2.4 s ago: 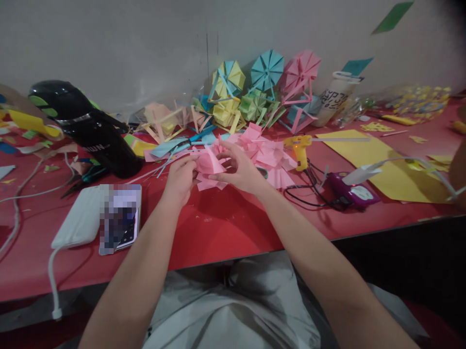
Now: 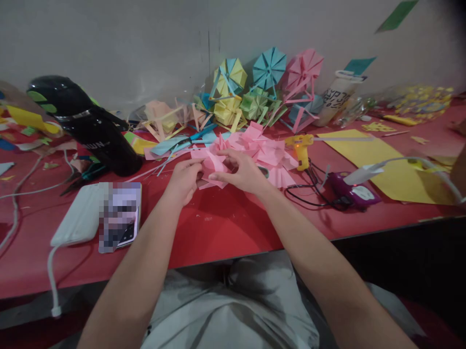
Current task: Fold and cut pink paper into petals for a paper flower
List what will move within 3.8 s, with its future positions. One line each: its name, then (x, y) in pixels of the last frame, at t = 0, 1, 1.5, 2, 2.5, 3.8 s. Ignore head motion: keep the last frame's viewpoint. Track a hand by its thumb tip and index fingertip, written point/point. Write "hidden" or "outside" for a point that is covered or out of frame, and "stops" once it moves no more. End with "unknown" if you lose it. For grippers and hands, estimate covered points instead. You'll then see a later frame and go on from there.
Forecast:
pink folded paper flower: (212, 167) (220, 162) stops
left hand: (205, 169)/(209, 162) (212, 167)/(214, 158) (213, 165)/(214, 160) (223, 168)/(218, 159) (218, 162)/(213, 160) (212, 163)/(210, 159)
right hand: (208, 179)/(214, 156) (220, 150)/(232, 164) (222, 146)/(236, 162) (226, 144)/(239, 162) (214, 159)/(224, 161) (217, 159)/(221, 160)

